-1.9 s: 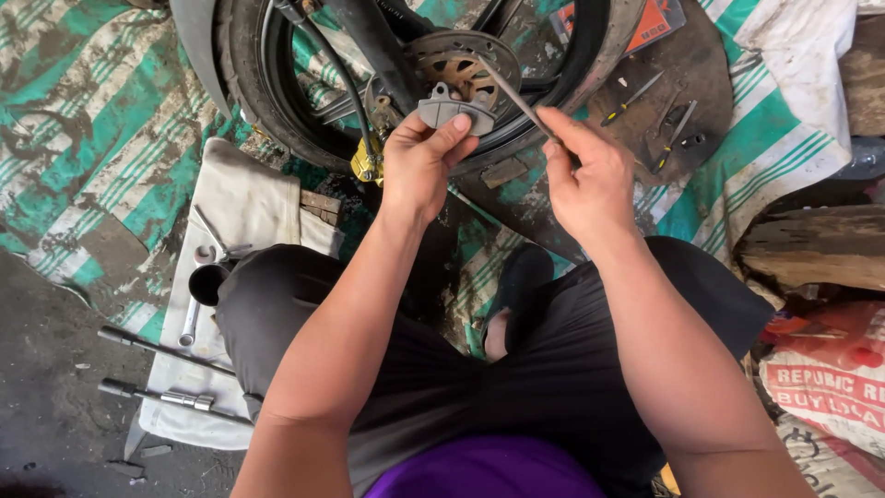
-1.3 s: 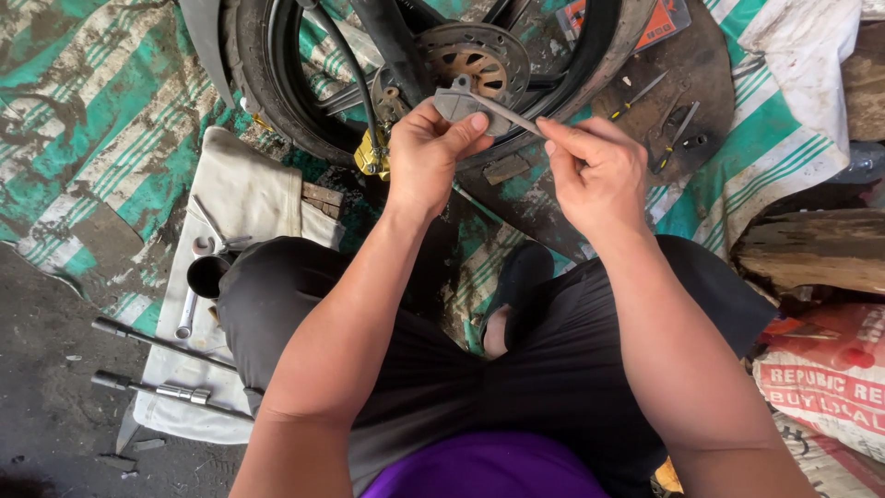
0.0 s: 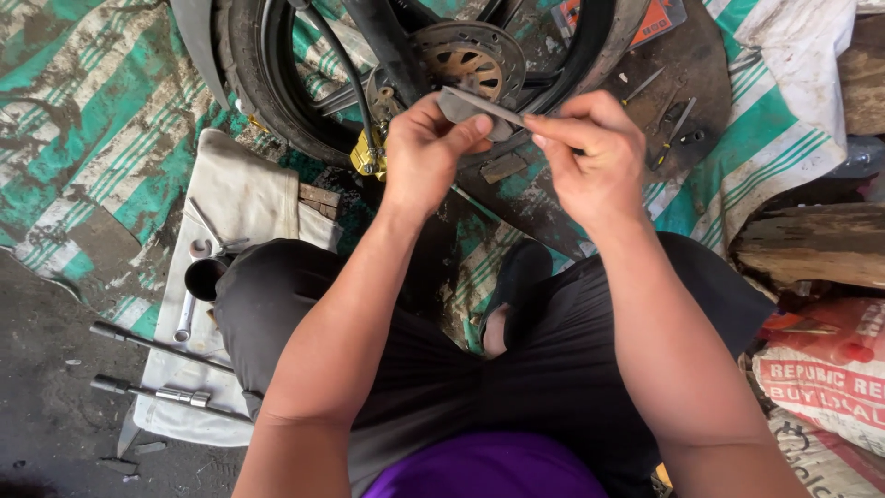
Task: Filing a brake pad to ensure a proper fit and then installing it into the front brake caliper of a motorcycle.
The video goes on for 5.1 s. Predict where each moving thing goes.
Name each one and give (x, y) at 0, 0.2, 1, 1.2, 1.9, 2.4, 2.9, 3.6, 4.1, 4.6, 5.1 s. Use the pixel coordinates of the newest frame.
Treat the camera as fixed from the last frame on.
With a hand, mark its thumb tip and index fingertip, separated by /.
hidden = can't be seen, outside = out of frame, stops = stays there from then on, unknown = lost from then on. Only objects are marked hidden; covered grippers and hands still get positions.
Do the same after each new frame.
grey brake pad: (474, 112) (486, 119) (478, 108) (460, 98) (478, 114) (431, 87) (457, 101) (462, 103) (464, 106) (477, 126) (450, 116)
metal hand file with yellow and black handle: (498, 111) (495, 113) (521, 96) (518, 96) (490, 103) (525, 109) (490, 95) (490, 95) (534, 78) (591, 68) (563, 86)
left hand: (487, 121)/(481, 115) (510, 130)/(507, 124) (493, 118)/(486, 110) (471, 106)/(463, 99) (491, 118)/(486, 112) (438, 94)/(433, 84) (468, 106)/(459, 104) (473, 110)/(466, 101) (465, 112)/(470, 102) (471, 122)/(478, 137) (463, 127)/(443, 120)
right hand: (539, 126)/(532, 119) (538, 124)/(523, 121) (548, 116)/(545, 102) (561, 129)/(546, 110) (539, 122)/(516, 111) (565, 131)/(550, 114) (540, 124)/(516, 106) (538, 131)/(516, 111) (562, 133)/(547, 102) (577, 126)/(582, 93) (573, 150)/(562, 136)

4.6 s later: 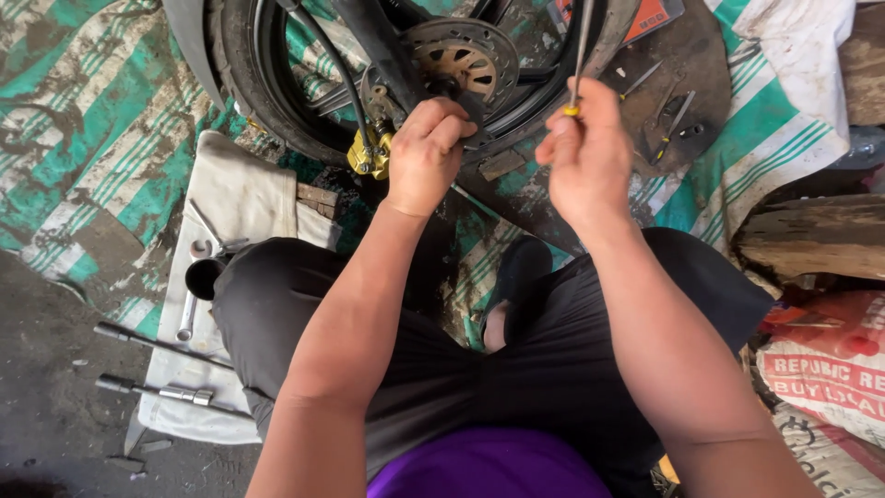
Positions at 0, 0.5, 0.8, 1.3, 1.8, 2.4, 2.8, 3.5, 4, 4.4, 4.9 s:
grey brake pad: (469, 119) (442, 110) (439, 92) (467, 113) (447, 106) (456, 126) (441, 102) (450, 107) (442, 101) (462, 117) (477, 124)
metal hand file with yellow and black handle: (581, 58) (554, 78) (535, 81) (547, 72) (496, 106) (467, 105) (497, 115) (498, 113) (505, 121) (486, 106) (476, 94)
left hand: (463, 115)/(470, 130) (455, 121)/(435, 114) (448, 113)/(447, 95) (474, 130)/(471, 95) (459, 111)/(459, 90) (486, 127)/(479, 107) (465, 107)/(461, 97) (475, 108)/(469, 98) (466, 104)/(462, 93) (478, 130)/(477, 114) (493, 136)/(496, 124)
right hand: (567, 117)/(572, 84) (564, 142)/(553, 128) (553, 136)/(543, 117) (550, 126)/(539, 93) (542, 160)/(522, 120) (520, 146)/(487, 122) (553, 159)/(525, 130) (547, 154)/(520, 125) (557, 164)/(527, 134) (529, 145)/(509, 116) (520, 130)/(493, 102)

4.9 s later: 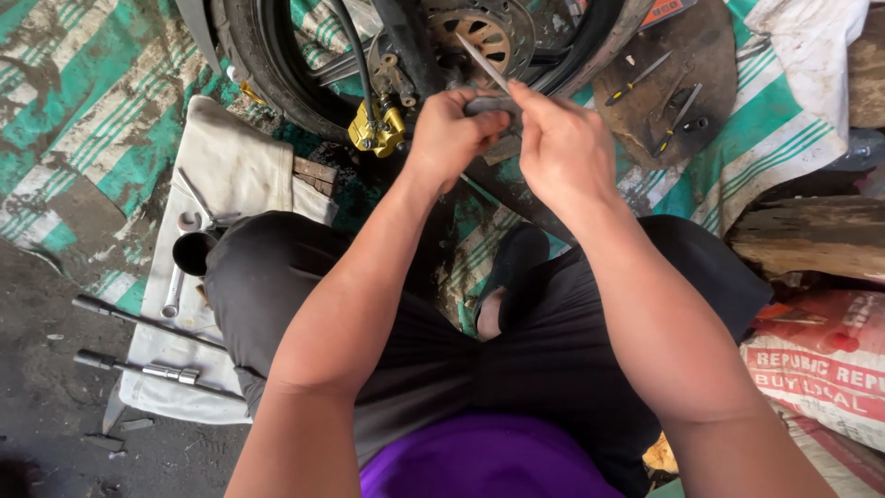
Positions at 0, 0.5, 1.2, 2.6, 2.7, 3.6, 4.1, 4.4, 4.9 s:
metal hand file with yellow and black handle: (494, 73) (491, 78) (493, 75) (511, 121) (507, 109) (508, 115) (493, 97) (499, 120) (513, 106)
left hand: (507, 119)/(510, 108) (504, 115)/(507, 106) (499, 112)/(501, 101) (498, 109)/(501, 104) (504, 112)/(508, 102) (496, 116)/(496, 118) (491, 119)/(492, 111) (496, 115)/(502, 105) (497, 111)/(495, 113)
right hand: (537, 115)/(511, 83) (531, 120)/(507, 88) (533, 119)/(509, 86) (551, 166)/(531, 132) (545, 158)/(523, 122) (547, 162)/(527, 127) (526, 142)/(506, 105) (538, 168)/(516, 135) (549, 156)/(531, 120)

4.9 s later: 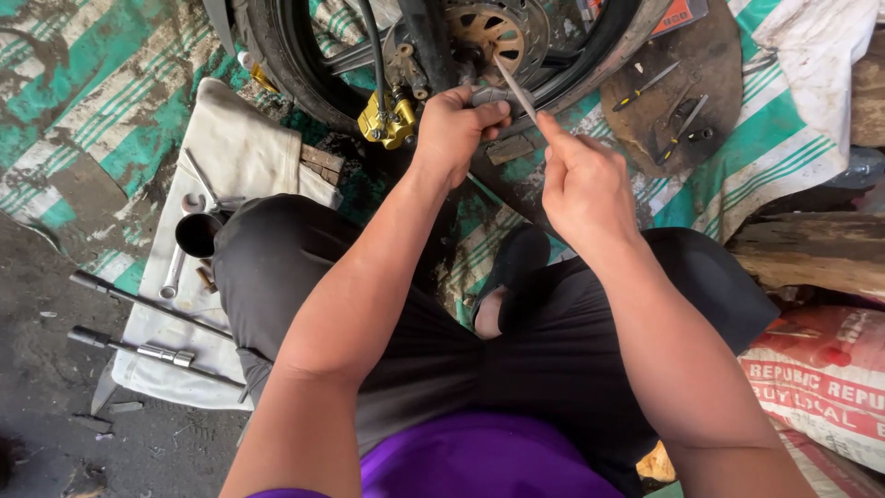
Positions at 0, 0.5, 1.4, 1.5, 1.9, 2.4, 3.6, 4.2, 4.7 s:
metal hand file with yellow and black handle: (524, 100) (485, 78) (514, 109) (497, 83) (509, 120) (515, 125) (514, 124) (501, 118) (511, 113)
left hand: (508, 105)/(506, 107) (505, 111)/(509, 104) (506, 103)/(514, 105) (513, 109)/(515, 117) (500, 111)/(506, 118) (501, 109)/(504, 113) (495, 106)/(502, 118) (488, 114)/(501, 115) (497, 114)/(500, 122)
right hand: (557, 152)/(541, 114) (518, 119)/(500, 90) (549, 159)/(531, 124) (530, 128)/(511, 99) (547, 169)/(526, 132) (548, 173)/(530, 137) (543, 169)/(526, 138) (534, 169)/(517, 131) (544, 160)/(526, 127)

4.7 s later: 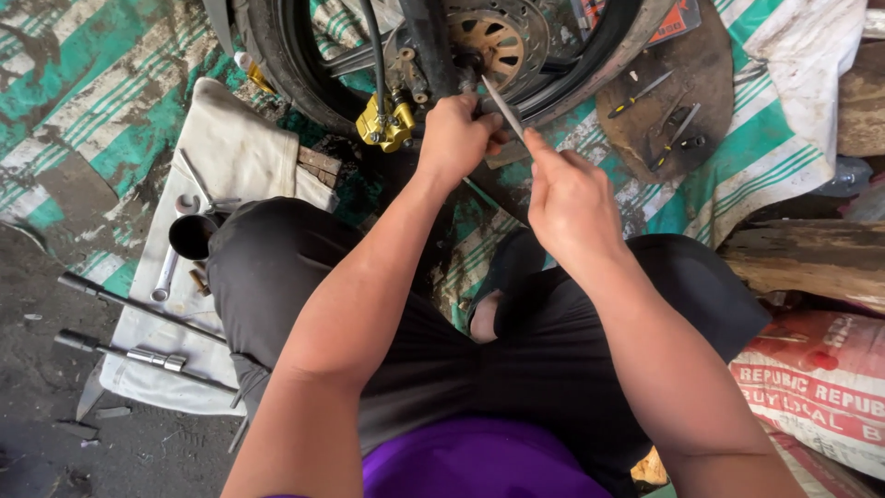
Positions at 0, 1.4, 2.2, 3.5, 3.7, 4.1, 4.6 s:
grey brake pad: (498, 118) (489, 109) (489, 99) (481, 95) (484, 95) (486, 97) (484, 102)
metal hand file with yellow and black handle: (512, 118) (504, 85) (508, 117) (526, 89) (546, 98) (521, 81) (527, 112)
left hand: (496, 118)/(499, 127) (490, 115)/(498, 110) (490, 106)/(497, 109) (478, 100)/(485, 99) (482, 100)/(488, 96) (482, 104)/(485, 93) (484, 111)/(481, 88)
right hand: (543, 165)/(526, 132) (523, 129)/(515, 97) (536, 171)/(524, 129) (542, 132)/(538, 99) (563, 157)/(558, 116) (536, 128)/(532, 96) (546, 171)/(541, 125)

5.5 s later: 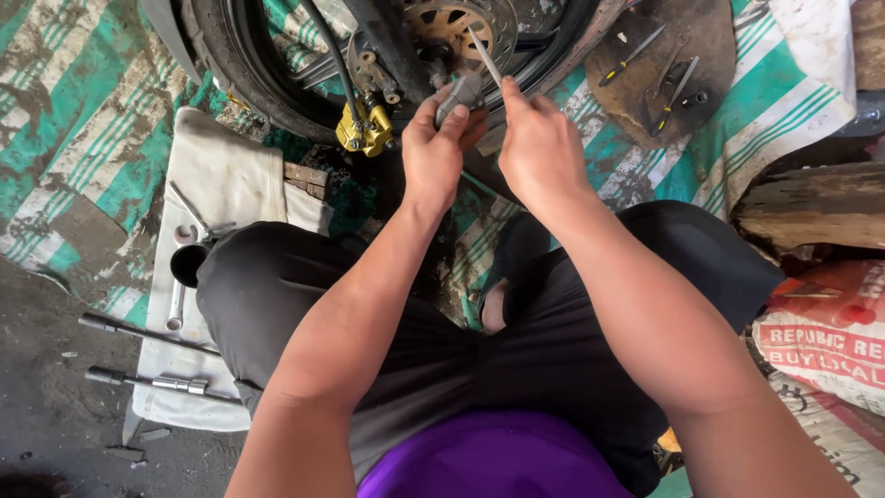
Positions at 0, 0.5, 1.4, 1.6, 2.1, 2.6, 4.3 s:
grey brake pad: (460, 98) (462, 102) (467, 98) (467, 101) (467, 110) (470, 116) hidden
metal hand file with yellow and black handle: (494, 69) (490, 73) (487, 76) (515, 67) (521, 90) (530, 85) (309, 186)
left hand: (462, 107)/(459, 84) (464, 110)/(461, 87) (467, 109)/(464, 83) (462, 110)/(476, 88) (444, 125)/(464, 119) (439, 137)/(462, 130) unknown
right hand: (515, 121)/(508, 78) (514, 123)/(506, 79) (514, 122)/(505, 83) (532, 120)/(531, 77) (543, 151)/(538, 108) (549, 145)/(548, 104) (342, 206)/(336, 199)

